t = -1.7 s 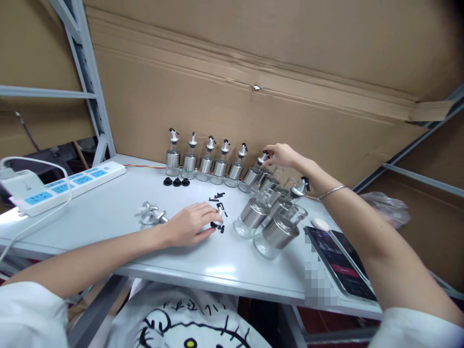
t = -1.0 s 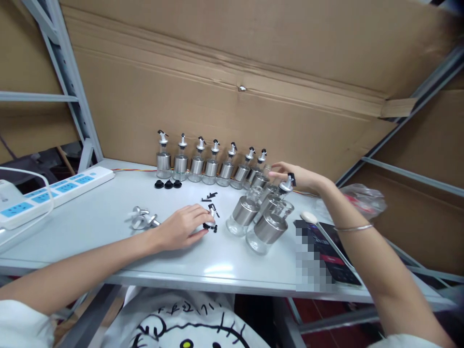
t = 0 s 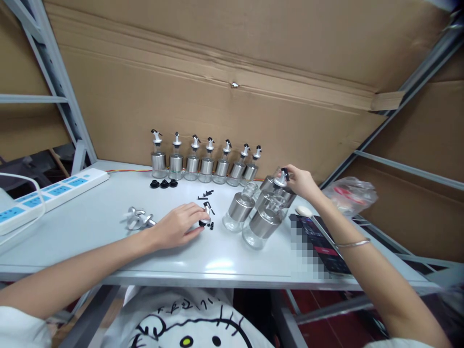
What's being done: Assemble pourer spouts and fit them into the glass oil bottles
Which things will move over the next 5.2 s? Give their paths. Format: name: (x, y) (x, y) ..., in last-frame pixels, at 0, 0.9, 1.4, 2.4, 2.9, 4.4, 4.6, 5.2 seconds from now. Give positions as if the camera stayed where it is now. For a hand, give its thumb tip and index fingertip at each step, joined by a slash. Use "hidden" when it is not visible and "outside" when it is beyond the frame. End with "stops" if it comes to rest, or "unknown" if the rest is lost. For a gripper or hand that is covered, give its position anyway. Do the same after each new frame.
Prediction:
glass oil bottle with steel sleeve and spout: (265, 199) (252, 182) (249, 180) (257, 180) stops
glass oil bottle with steel sleeve: (267, 186) (267, 186) (267, 186) (267, 186) (267, 186) (241, 180) stops
right hand: (281, 176)/(278, 174) (260, 172)/(261, 154) (258, 170)/(257, 152) (264, 168)/(263, 160) (273, 175)/(266, 157) (246, 165)/(248, 163) (245, 167)/(247, 169) (286, 165)/(282, 162)

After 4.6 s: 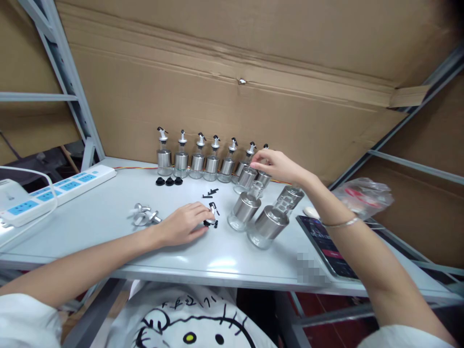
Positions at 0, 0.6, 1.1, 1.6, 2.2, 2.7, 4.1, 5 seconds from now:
glass oil bottle with steel sleeve: (289, 197) (289, 197) (289, 197) (289, 197) (291, 197) (274, 203) (268, 203) (268, 203)
glass oil bottle with steel sleeve: (246, 207) (246, 207) (248, 208) (249, 193) (255, 187) stops
glass oil bottle with steel sleeve: (270, 222) (270, 222) (272, 223) (269, 199) (265, 187) stops
silver pourer spout with black stopper: (210, 216) (211, 216) (224, 201) (234, 184) (237, 184) (234, 226) (201, 215) (203, 219)
left hand: (207, 226)/(214, 222) (207, 227)/(214, 223) (232, 223)/(241, 202) (253, 203)/(239, 193) (254, 193)/(241, 195) (227, 241)/(234, 240) (206, 226)/(209, 203) (209, 230)/(209, 215)
right hand: (251, 165)/(253, 167) (295, 163)/(291, 160) (270, 236)/(279, 212) (271, 213)/(273, 206) (292, 185)/(295, 175) (284, 193)/(286, 187) (198, 217)/(205, 212) (205, 223)/(214, 219)

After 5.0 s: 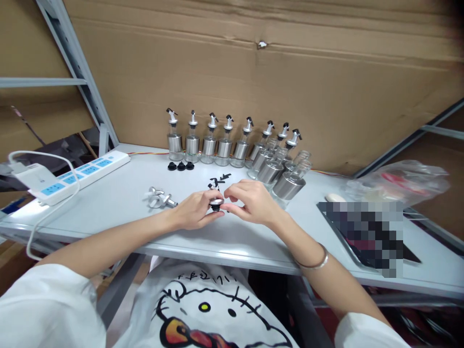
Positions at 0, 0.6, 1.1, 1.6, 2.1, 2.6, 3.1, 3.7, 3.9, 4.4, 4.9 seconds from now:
glass oil bottle with steel sleeve: (261, 161) (261, 161) (261, 161) (261, 161) (261, 161) (261, 161) (261, 161) (261, 161) (261, 161) (260, 162) (256, 153)
silver pourer spout with black stopper: (216, 203) (221, 200) (221, 201) (222, 205) (217, 197) (216, 193) (215, 196) (220, 186) (219, 186) (216, 183) (210, 171)
left hand: (223, 213)/(222, 199) (219, 207)/(228, 196) (221, 211)/(223, 207) (221, 213)/(229, 206) (218, 203)/(223, 193) (211, 201)/(225, 185) (210, 205)/(219, 187) (213, 197)/(216, 184) (216, 197)/(218, 187) (215, 192)/(220, 185) (206, 181)/(214, 174)
right hand: (219, 206)/(227, 203) (225, 199)/(229, 196) (221, 193)/(217, 188) (223, 194)/(222, 199) (217, 206)/(223, 188) (222, 201)/(220, 188) (221, 204)/(211, 191) (221, 199)/(223, 192) (222, 197)/(218, 190) (261, 140)/(268, 132) (263, 129)/(262, 115)

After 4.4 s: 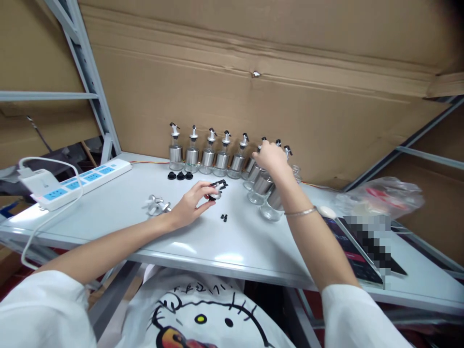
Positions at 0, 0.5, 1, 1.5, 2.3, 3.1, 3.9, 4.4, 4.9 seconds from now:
glass oil bottle with steel sleeve: (256, 174) (251, 166) (220, 211) (216, 224) (213, 230) (215, 235) stops
silver pourer spout with black stopper: (215, 192) (209, 181) (192, 175) (210, 167) (214, 177) (212, 182) stops
left hand: (213, 200)/(218, 195) (205, 191)/(213, 184) (202, 185)/(193, 174) (208, 179)/(211, 163) (215, 207)/(217, 175) (214, 208)/(214, 180) (217, 212)/(210, 186) (217, 211)/(212, 186) (217, 210)/(207, 189)
right hand: (256, 154)/(263, 147) (258, 144)/(257, 132) (228, 180)/(241, 156) (216, 195)/(227, 164) (214, 202)/(218, 175) (212, 201)/(217, 185) (212, 201)/(220, 187) (212, 200)/(222, 191) (213, 199)/(219, 191)

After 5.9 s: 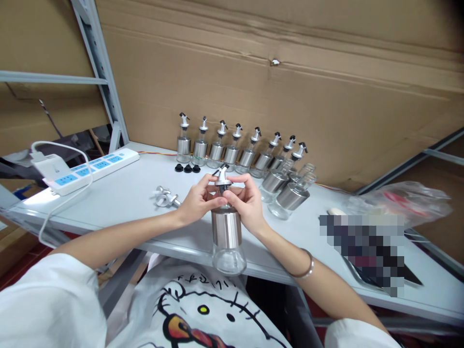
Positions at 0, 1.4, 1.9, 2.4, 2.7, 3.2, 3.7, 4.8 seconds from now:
glass oil bottle with steel sleeve: (227, 229) (257, 168) (258, 170) (269, 170) stops
silver pourer spout with black stopper: (223, 178) (269, 142) (270, 146) (276, 147) (283, 148) stops
left hand: (228, 200)/(220, 186) (211, 172)/(211, 171) (222, 208)/(224, 212) (222, 213)/(224, 215) (220, 215)/(223, 216) (220, 216)/(222, 217) (215, 207)/(217, 209) (206, 189)/(203, 187)
right hand: (224, 193)/(230, 183) (262, 150)/(271, 133) (268, 152)/(268, 136) (248, 154)/(258, 141) (223, 183)/(220, 167) (240, 173)/(251, 160) (242, 172)/(254, 160) (228, 179)/(223, 181)

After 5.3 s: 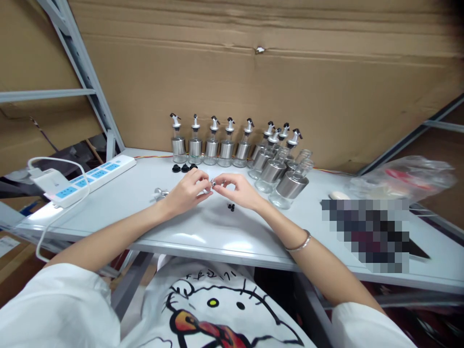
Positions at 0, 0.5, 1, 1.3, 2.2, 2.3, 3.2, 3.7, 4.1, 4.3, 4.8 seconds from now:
silver pourer spout body: (210, 187) (211, 188) (213, 194) (216, 200) (217, 201) (216, 200) (214, 195) (216, 197) stops
small black spout cap: hidden hidden hidden hidden (232, 206) (231, 206) (224, 181) (221, 185) (220, 190) stops
left hand: (211, 189)/(208, 191) (213, 193)/(213, 191) (217, 207)/(219, 192) (220, 214)/(221, 202) (217, 213)/(221, 200) (217, 213)/(221, 200) (219, 212)/(220, 200) (218, 213)/(220, 202) stops
right hand: (214, 186)/(212, 190) (215, 185)/(213, 186) (217, 185)/(211, 186) (217, 190)/(211, 192) (238, 209)/(231, 206) (237, 210)/(231, 207) (226, 181)/(229, 182) (221, 185)/(227, 189) (219, 186)/(228, 192) (218, 186)/(229, 192) (216, 184)/(231, 198)

